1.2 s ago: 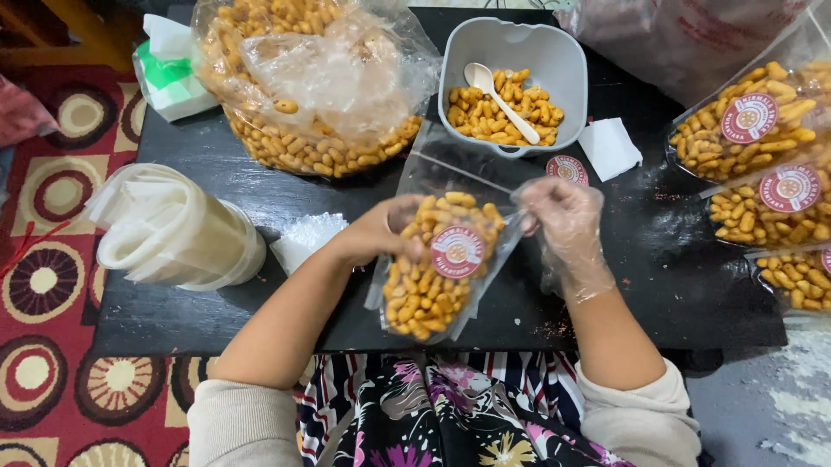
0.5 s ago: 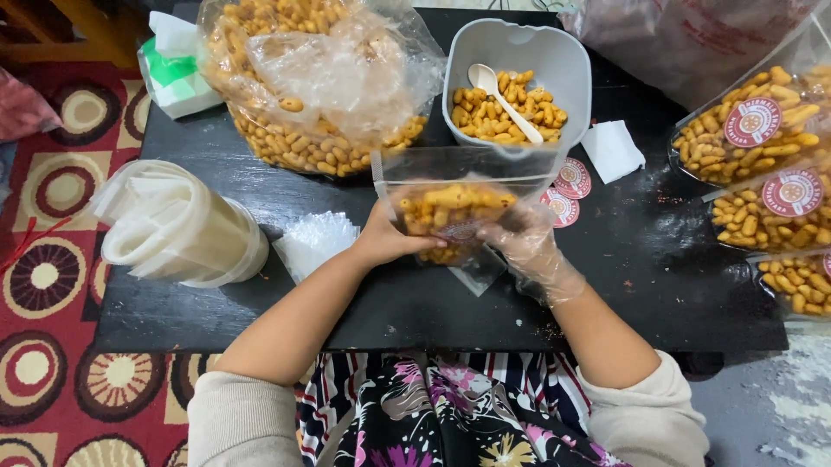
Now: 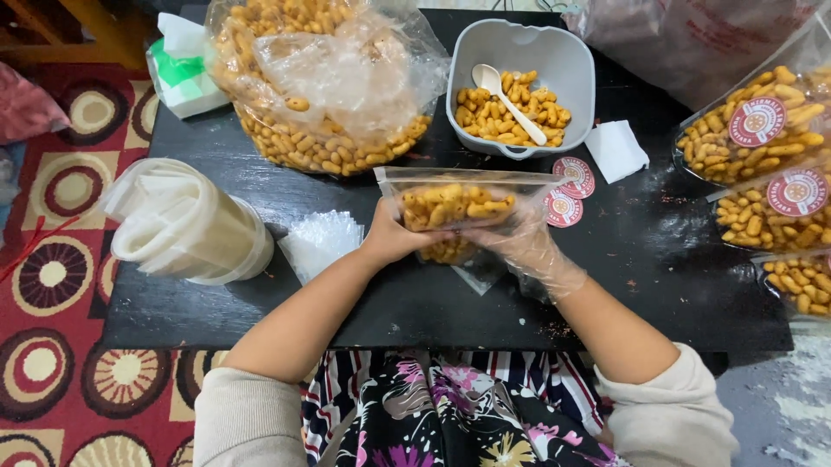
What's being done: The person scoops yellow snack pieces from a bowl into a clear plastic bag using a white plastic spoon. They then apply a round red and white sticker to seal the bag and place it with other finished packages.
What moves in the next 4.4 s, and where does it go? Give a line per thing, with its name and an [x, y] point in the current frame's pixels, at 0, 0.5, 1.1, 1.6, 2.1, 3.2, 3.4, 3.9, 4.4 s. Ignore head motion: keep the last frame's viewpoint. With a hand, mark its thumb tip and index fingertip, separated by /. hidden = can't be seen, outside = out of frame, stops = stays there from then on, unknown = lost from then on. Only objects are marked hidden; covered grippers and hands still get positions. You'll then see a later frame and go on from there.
clear snack pouch with round red sticker: [457, 215] [457, 208] [443, 181] [430, 171] [415, 153] [423, 154] [444, 172] [447, 182] [445, 184]
left hand: [452, 234]/[444, 196] [451, 241]/[440, 191] [445, 229]/[430, 184] [435, 216]/[414, 174] [431, 213]/[399, 159] [435, 225]/[420, 173] [444, 232]/[432, 190] [439, 228]/[430, 193] [437, 233]/[431, 184]
right hand: [463, 235]/[477, 186] [458, 224]/[473, 182] [434, 245]/[445, 195] [446, 216]/[444, 191] [454, 218]/[438, 202] [440, 231]/[473, 157] [436, 232]/[453, 189] [440, 225]/[455, 188] [439, 227]/[450, 183]

